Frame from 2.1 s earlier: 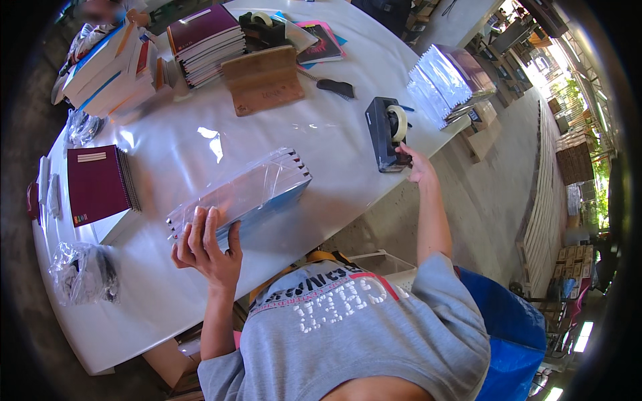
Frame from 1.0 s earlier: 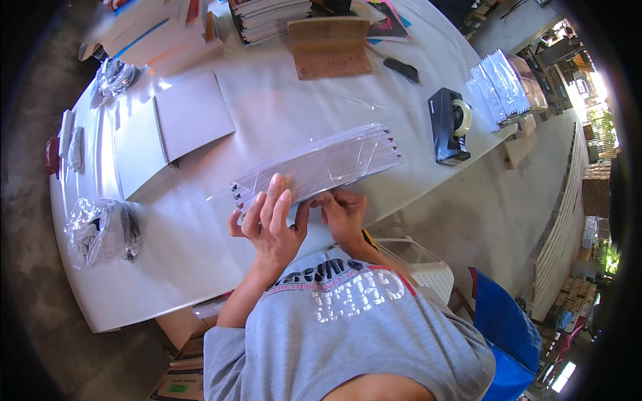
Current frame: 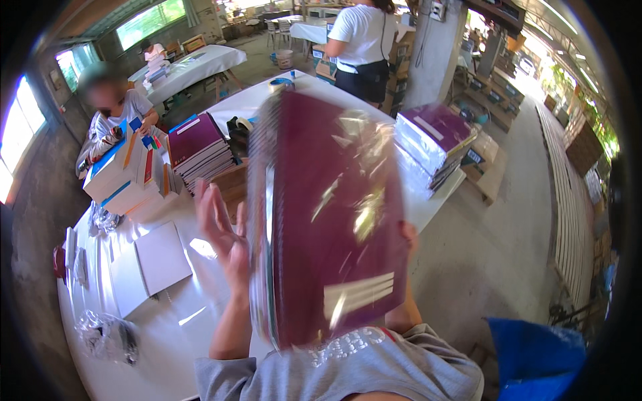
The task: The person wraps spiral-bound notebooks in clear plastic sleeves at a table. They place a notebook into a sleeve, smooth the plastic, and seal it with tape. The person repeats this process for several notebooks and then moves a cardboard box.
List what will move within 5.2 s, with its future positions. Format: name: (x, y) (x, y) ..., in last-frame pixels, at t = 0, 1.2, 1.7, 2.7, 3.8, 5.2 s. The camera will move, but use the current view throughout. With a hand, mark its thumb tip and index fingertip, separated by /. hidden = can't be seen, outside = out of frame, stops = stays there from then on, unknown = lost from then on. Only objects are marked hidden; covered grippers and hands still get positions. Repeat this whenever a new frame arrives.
plastic-wrapped bundle of spiral notebooks: (329, 221) (397, 128) (397, 128) hidden hidden hidden
stack of spiral notebooks with maroon and blue covers: (146, 269) (146, 269) (129, 278) (124, 291) (262, 317) (243, 277)
left hand: (253, 242)/(214, 199) (144, 310)/(121, 308) (111, 299)/(122, 308) (101, 311)/(105, 307) (234, 326)/(218, 312) (234, 290)/(208, 256)
right hand: (396, 222)/(385, 219) (201, 274)/(193, 270) (164, 300)/(140, 297) (163, 291)/(150, 256) (279, 299)/(271, 278) (252, 269)/(259, 259)

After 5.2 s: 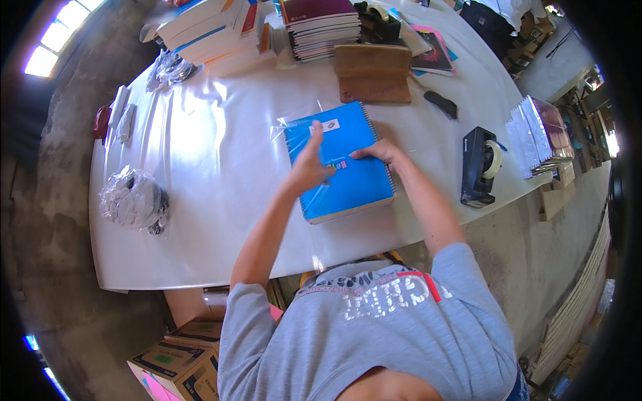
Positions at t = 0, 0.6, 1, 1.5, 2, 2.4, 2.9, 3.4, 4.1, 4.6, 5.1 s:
clear plastic wrapping sheet: (331, 170) (329, 161) (311, 131) (332, 147) (363, 162) (347, 167) (324, 147) (315, 140) (308, 150) (333, 176) (359, 172)
left hand: (331, 173)/(313, 126) (317, 173)/(316, 139) (289, 123)/(291, 121) (311, 156)/(311, 135) (331, 187)/(335, 147) (332, 181)/(355, 159) (339, 188)/(351, 163) (340, 188)/(335, 154) (331, 157)/(318, 138) (329, 161)/(315, 142) (326, 167)/(310, 137)
right hand: (353, 158)/(359, 149) (343, 165)/(377, 130) (349, 172)/(383, 135) (352, 174)/(385, 139) (427, 160)/(435, 145) (342, 204)/(335, 175) (352, 92)/(352, 89) (358, 162)/(338, 153) (336, 169)/(301, 133) (390, 260)/(377, 252) (492, 187)/(486, 190)

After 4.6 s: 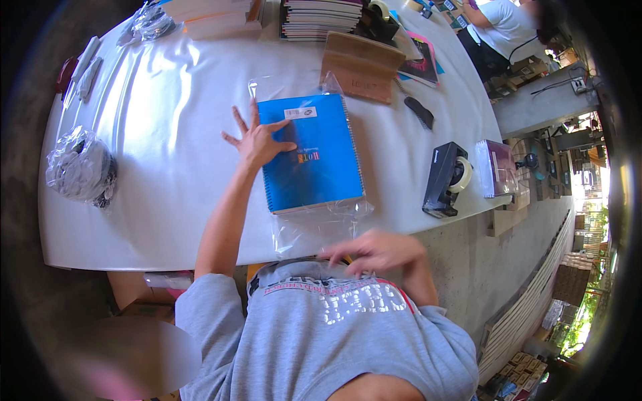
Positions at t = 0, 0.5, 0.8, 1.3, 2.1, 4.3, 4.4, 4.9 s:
stack of spiral notebooks with maroon and blue covers: (309, 153) (308, 152) (303, 153) (307, 150) (311, 151) (344, 170) (342, 174) (338, 175)
clear plastic wrapping sheet: (311, 165) (309, 160) (305, 162) (308, 161) (311, 156) (346, 188) (346, 191) (337, 194)
left hand: (295, 146)/(283, 123) (291, 152)/(279, 118) (292, 153)/(279, 119) (298, 155)/(287, 118) (282, 145)/(259, 129) (299, 249)/(333, 156) (301, 250)/(337, 159) (305, 255)/(352, 179)
right hand: (354, 260)/(340, 249) (454, 198)/(447, 200) (447, 221)/(444, 220) (282, 138)/(294, 148) (336, 135)/(345, 116) (450, 198)/(444, 201) (453, 211)/(447, 211) (365, 166)/(351, 89)

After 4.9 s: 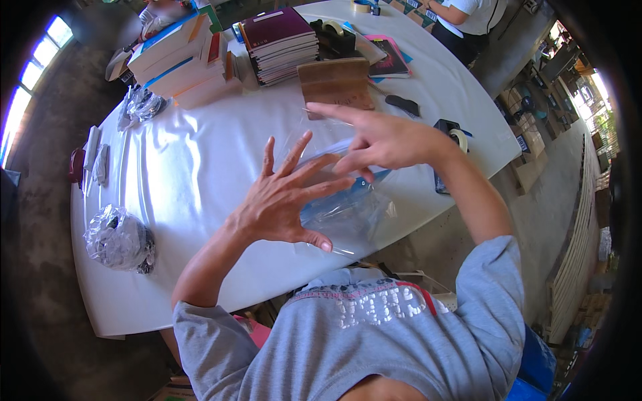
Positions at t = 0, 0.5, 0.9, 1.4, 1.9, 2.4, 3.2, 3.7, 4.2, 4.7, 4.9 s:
stack of spiral notebooks with maroon and blue covers: (336, 185) (335, 175) (341, 180) (342, 175) (337, 179) (331, 179) (324, 182) (327, 184) (326, 177) (327, 185) (328, 180)
clear plastic wrapping sheet: (341, 200) (343, 187) (345, 194) (349, 192) (342, 193) (336, 191) (325, 182) (327, 184) (322, 177) (332, 191) (332, 187)
left hand: (330, 259)/(349, 184) (330, 256)/(348, 184) (326, 261)/(344, 186) (325, 263)/(342, 185) (325, 257)/(344, 185) (331, 259)/(349, 184) (318, 208)/(296, 185) (300, 164)/(288, 152) (274, 79)/(273, 65) (306, 186)/(309, 161) (307, 203)/(318, 193)
right hand: (352, 169)/(322, 114) (404, 139)/(369, 59) (546, 303)/(504, 122) (468, 395)/(437, 333) (428, 387)/(399, 204) (332, 173)/(309, 107) (368, 180)/(368, 164) (346, 141)/(342, 125) (350, 144)/(347, 140) (349, 155)/(335, 152) (362, 192)/(346, 184)

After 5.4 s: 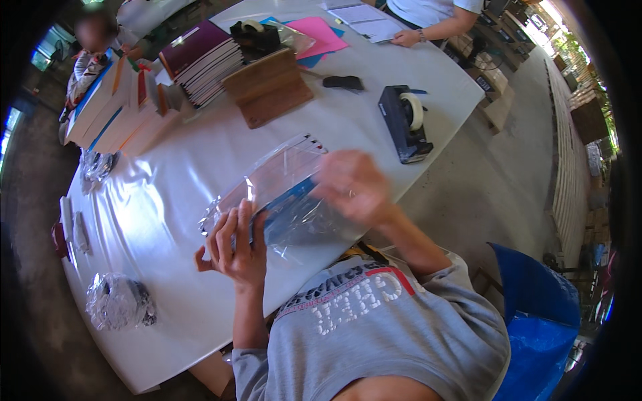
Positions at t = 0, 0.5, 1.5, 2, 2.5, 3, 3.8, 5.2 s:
stack of spiral notebooks with maroon and blue covers: (269, 192) (275, 193) (285, 189) (277, 202) (260, 229) (266, 221) (264, 209) (262, 213)
clear plastic wrapping sheet: (279, 200) (285, 199) (289, 193) (281, 204) (259, 227) (264, 217) (270, 215) (265, 218)
left hand: (260, 214)/(244, 205) (263, 213)/(247, 205) (288, 221)/(237, 174) (255, 248)/(193, 183) (264, 250)/(185, 241) (222, 307)/(176, 287) (277, 298)/(267, 215) (281, 293)/(278, 219)
right hand: (321, 192)/(323, 178) (436, 133)/(428, 141) (288, 210)/(295, 224) (299, 226)/(274, 225) (330, 220)/(305, 134) (335, 209)/(317, 158) (344, 218)/(289, 213) (279, 200)/(221, 143)

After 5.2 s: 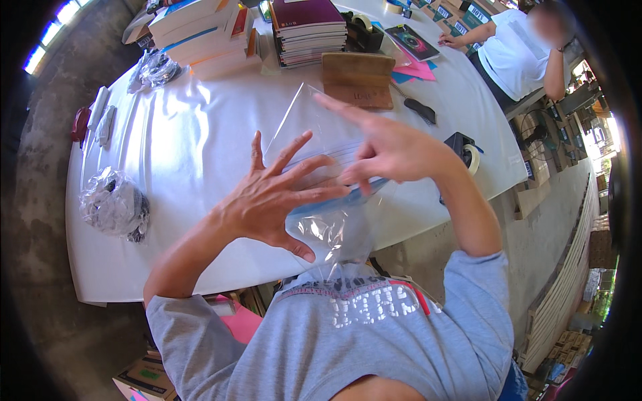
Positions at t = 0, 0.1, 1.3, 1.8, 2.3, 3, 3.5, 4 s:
clear plastic wrapping sheet: (331, 185) (330, 184) (324, 172) (319, 169) (329, 168) (330, 187) (324, 177) (327, 182)
left hand: (310, 262)/(343, 192) (311, 263)/(345, 192) (309, 196)/(307, 185) (307, 157)/(286, 146) (294, 156)/(283, 153) (312, 200)/(324, 154) (318, 193)/(302, 172) (317, 195)/(295, 174)
right hand: (358, 174)/(327, 102) (338, 174)/(310, 106) (369, 183)/(368, 146) (343, 169)/(377, 80) (344, 157)/(342, 90) (351, 180)/(342, 168) (337, 195)/(342, 186) (466, 169)/(462, 179)

